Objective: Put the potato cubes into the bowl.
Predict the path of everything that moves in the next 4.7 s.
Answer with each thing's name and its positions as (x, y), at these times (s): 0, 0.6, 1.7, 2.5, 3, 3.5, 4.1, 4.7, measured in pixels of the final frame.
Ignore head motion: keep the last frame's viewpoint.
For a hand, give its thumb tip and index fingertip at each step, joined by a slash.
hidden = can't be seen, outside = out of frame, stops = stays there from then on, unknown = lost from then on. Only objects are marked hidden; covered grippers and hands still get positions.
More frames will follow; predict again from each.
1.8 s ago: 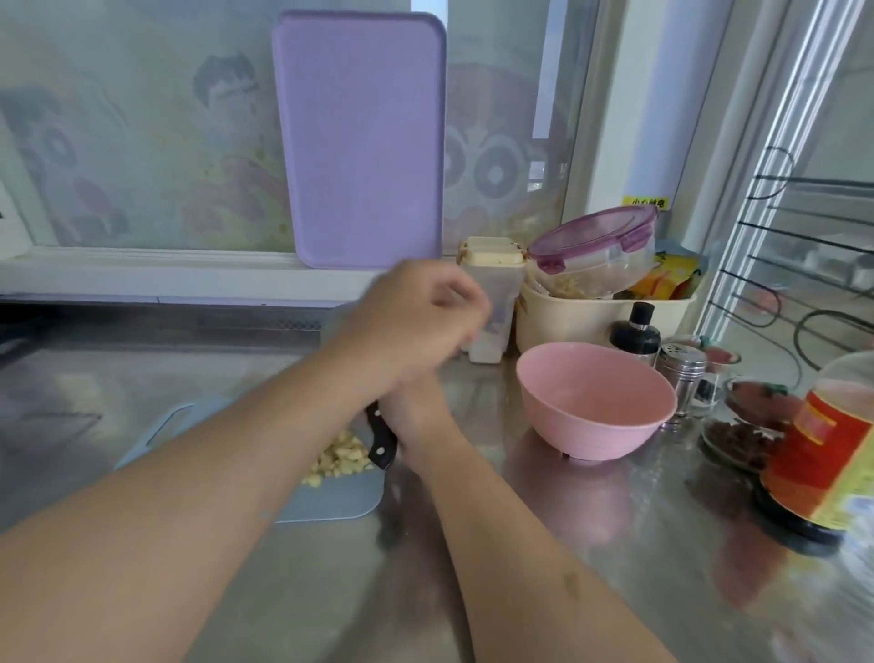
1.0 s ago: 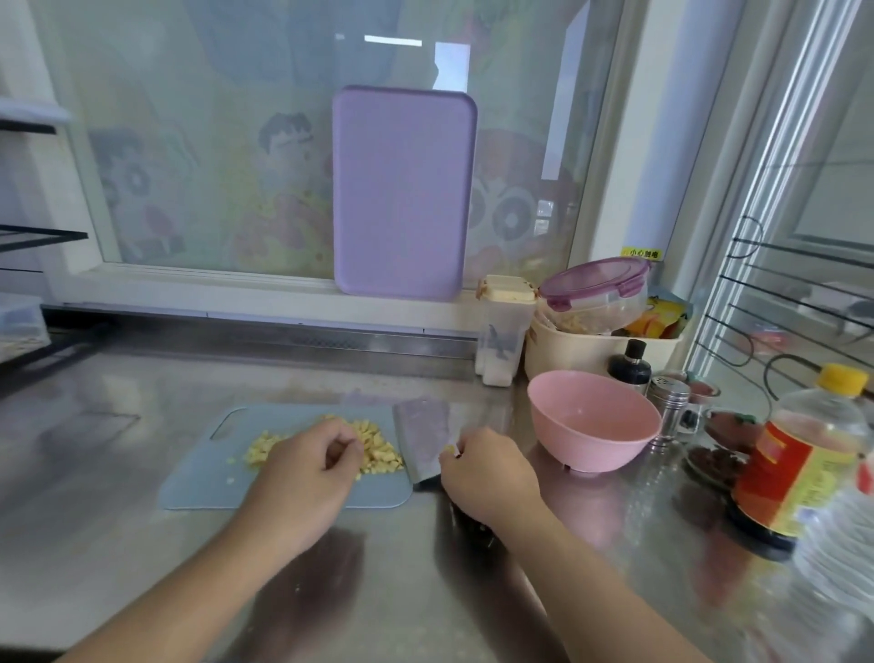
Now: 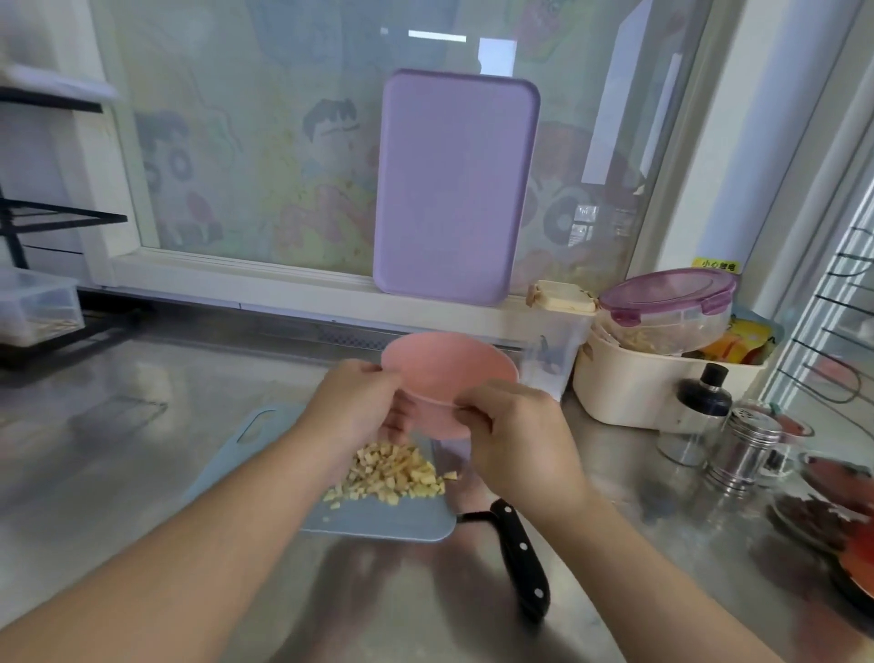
pink bowl: (448, 381) (415, 358) (416, 370) stops
cleaver with black handle: (494, 514) (481, 467) (449, 475) (421, 458) (448, 362) (457, 346) (471, 345) (480, 340)
diced potato cubes: (382, 473) (382, 473) (324, 462) (303, 460) (345, 467) stops
left hand: (402, 376)/(410, 396) (371, 366)/(375, 376) (433, 462)/(400, 407) (402, 427)/(397, 422) (428, 332)/(420, 333) (435, 331)/(432, 335) (419, 343)/(423, 348) (405, 348)/(441, 338)
right hand: (475, 420)/(462, 420) (509, 521)/(537, 539) (458, 521)/(466, 517) (434, 497)/(437, 504) (455, 397)/(457, 403) (472, 366)/(470, 372) (493, 362)/(492, 370) (503, 354)/(505, 361)

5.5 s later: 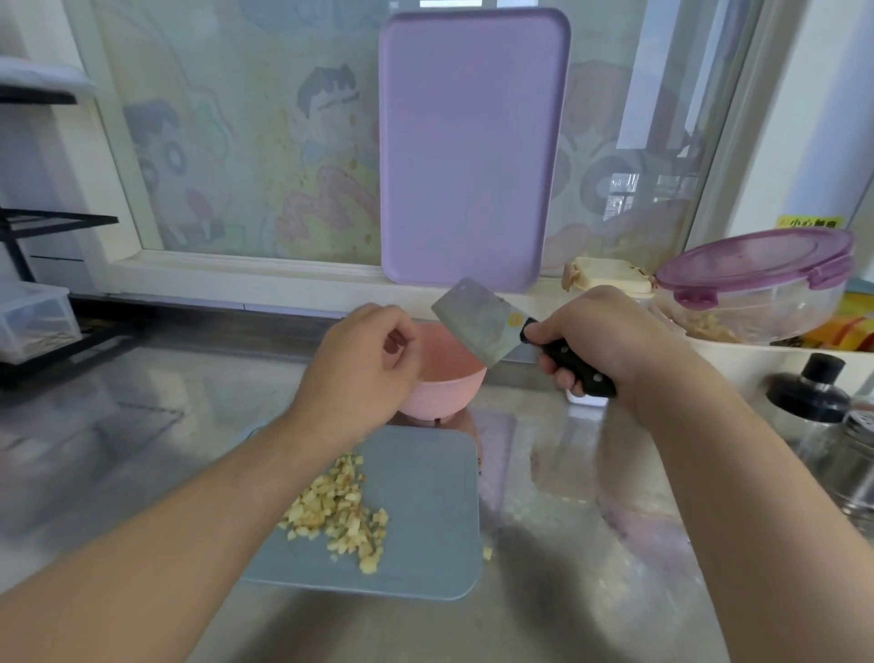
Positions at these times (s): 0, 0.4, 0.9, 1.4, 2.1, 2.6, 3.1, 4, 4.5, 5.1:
cleaver with black handle: (503, 327) (498, 343) (489, 377) (457, 470) (458, 545) (388, 547) (378, 542) (404, 392) (473, 361) (482, 353)
diced potato cubes: (336, 511) (336, 511) (336, 511) (336, 511) (341, 522) (337, 514) (365, 480) (303, 527) stops
left hand: (410, 348)/(415, 347) (500, 573)/(493, 556) (380, 487)/(393, 484) (345, 439)/(350, 415) (341, 455)/(343, 424) (357, 472)/(336, 429) (385, 466)/(379, 456) (385, 322)/(380, 343) (450, 327)/(449, 352) (436, 310)/(454, 311)
right hand: (535, 338)/(538, 346) (537, 364)/(544, 371) (545, 413)/(556, 417) (514, 482)/(525, 481) (496, 586)/(510, 613) (405, 600)/(414, 633) (372, 583)/(373, 625) (399, 410)/(390, 439) (477, 371)/(482, 391) (496, 367)/(501, 387)

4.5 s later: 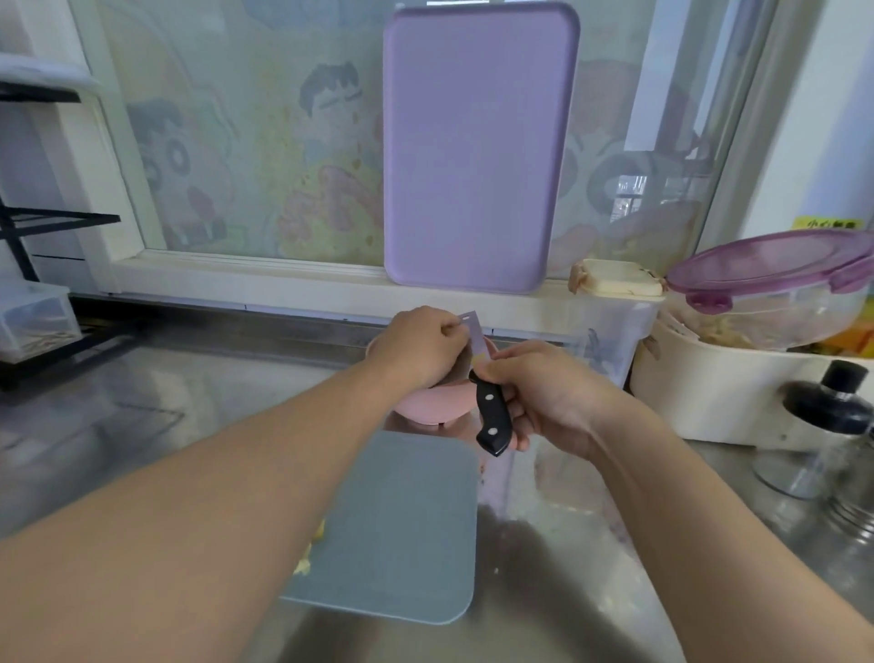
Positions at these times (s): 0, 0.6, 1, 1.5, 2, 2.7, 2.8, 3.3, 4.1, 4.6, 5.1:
cleaver with black handle: (477, 364) (486, 356) (493, 356) (488, 355) (484, 338) (437, 485) (435, 496) (433, 532) (352, 555) (353, 554) (339, 551)
diced potato cubes: (309, 550) (309, 550) (309, 550) (309, 550) (309, 550) (309, 550) (309, 550) (309, 550) (309, 550) (309, 550) (300, 513)
left hand: (454, 329)/(452, 355) (439, 311)/(457, 312) (424, 334)/(450, 332) (392, 310)/(405, 310) (357, 439)/(390, 419) (304, 442)/(335, 438) (287, 435)/(317, 427) (235, 436)/(266, 426) (328, 426)/(349, 414) (263, 433)/(275, 391) (280, 406)/(288, 389)
right hand: (480, 374)/(486, 395) (500, 371)/(506, 392) (508, 368)/(510, 388) (501, 370)/(504, 392) (499, 366)/(500, 389) (477, 518)/(480, 529) (473, 531)/(476, 539) (466, 566)/(478, 574) (372, 585)/(380, 620) (377, 586)/(390, 616) (367, 586)/(367, 633)

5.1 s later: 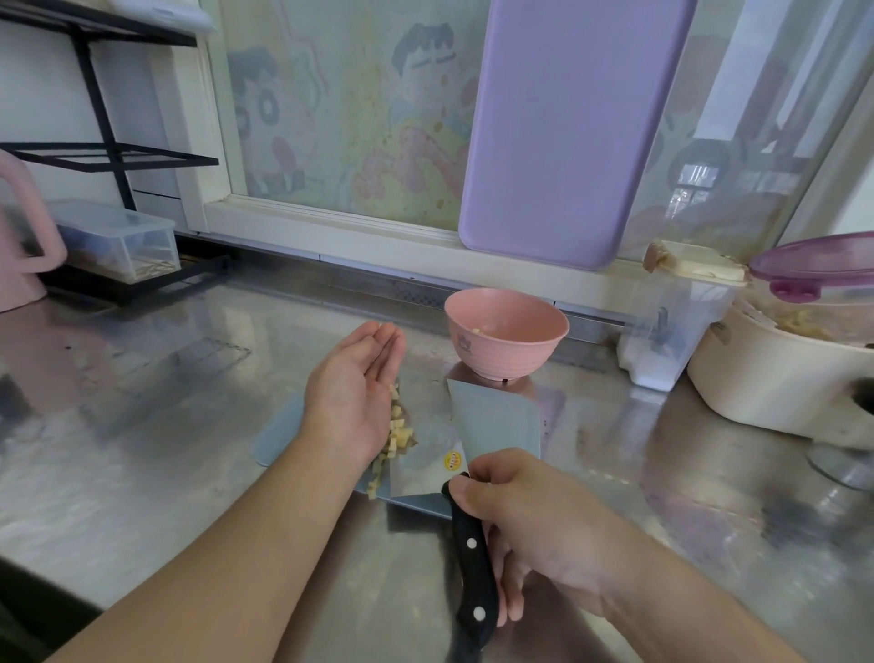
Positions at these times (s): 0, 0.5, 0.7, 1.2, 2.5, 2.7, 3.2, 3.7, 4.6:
cleaver with black handle: (438, 462) (443, 451) (440, 457) (453, 439) (451, 470) (456, 460) (542, 314) (563, 318) (569, 315)
diced potato cubes: (396, 432) (402, 414) (402, 424) (417, 402) hidden hidden hidden hidden (502, 335)
left hand: (375, 342)/(381, 329) (372, 349)/(377, 329) (380, 356)/(388, 324) (386, 382)/(396, 326) (438, 400)/(431, 417) (429, 397)/(431, 407) (500, 264)/(504, 272) (506, 295)/(511, 306) (457, 292)/(473, 281)
right hand: (461, 494)/(463, 527) (459, 482)/(466, 519) (459, 486)/(461, 521) (470, 467)/(483, 506) (462, 485)/(471, 518) (460, 480)/(468, 511) (549, 331)/(539, 357) (580, 331)/(582, 361) (587, 330)/(590, 350)

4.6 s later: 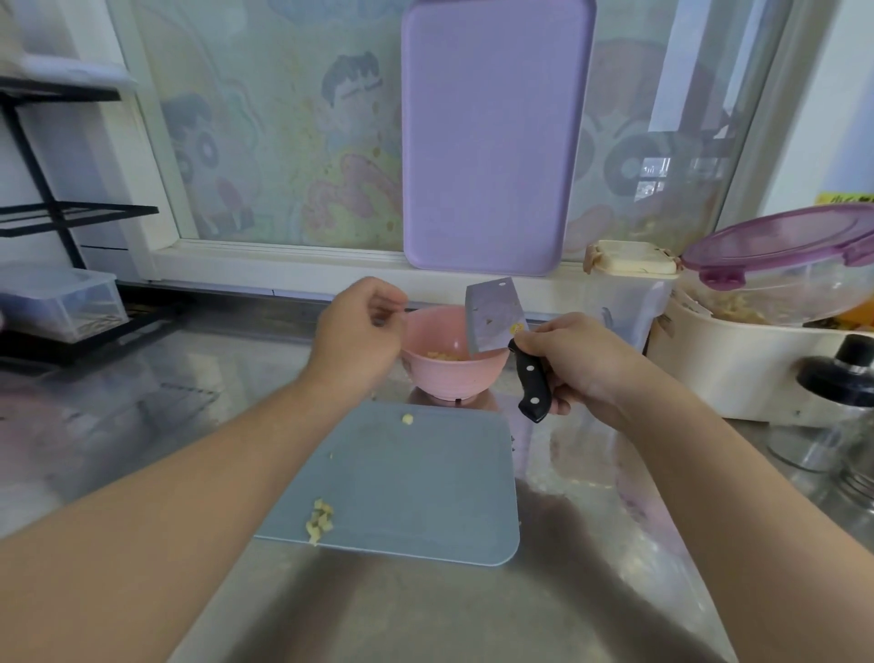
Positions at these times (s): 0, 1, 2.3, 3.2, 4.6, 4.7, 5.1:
cleaver with black handle: (503, 328) (509, 323) (509, 323) (424, 345) (380, 519) (383, 518) (399, 448)
left hand: (390, 317)/(404, 304) (430, 329)/(444, 314) (413, 322)/(421, 301) (302, 406)/(328, 395) (354, 455)/(372, 446) (354, 465)/(376, 449) (368, 377)/(385, 350)
right hand: (523, 341)/(526, 362) (526, 334)/(527, 354) (525, 333)/(523, 353) (460, 363)/(471, 383) (385, 540)/(396, 581) (385, 542)/(392, 577) (403, 465)/(405, 495)

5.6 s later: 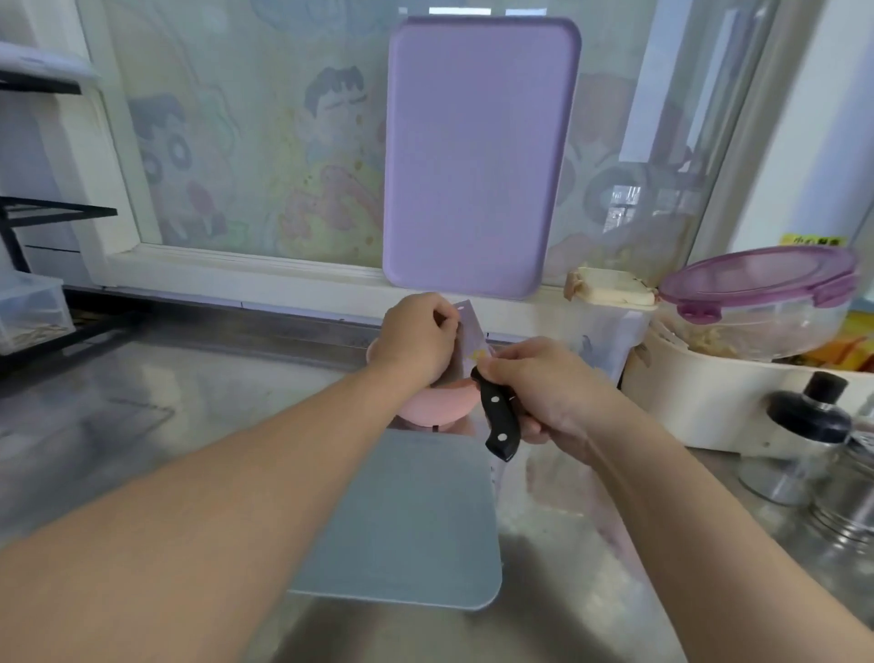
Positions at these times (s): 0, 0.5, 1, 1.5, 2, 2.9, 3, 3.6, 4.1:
cleaver with black handle: (474, 358) (477, 343) (487, 349) (480, 352) (490, 353) (386, 480) (387, 479) (388, 493) (405, 502)
left hand: (443, 321)/(461, 328) (398, 288)/(417, 293) (399, 262)/(427, 286) (403, 272)/(429, 308) (384, 260)/(412, 287) (292, 601)/(247, 580) (294, 600)/(244, 584) (235, 601)/(246, 590) (376, 384)/(382, 374)
right hand: (486, 367)/(488, 385) (498, 361)/(498, 379) (516, 364)/(514, 380) (504, 368)/(504, 383) (515, 373)/(510, 378) (427, 496)/(431, 520) (426, 499)/(432, 523) (428, 510)/(436, 535) (451, 540)/(452, 527)

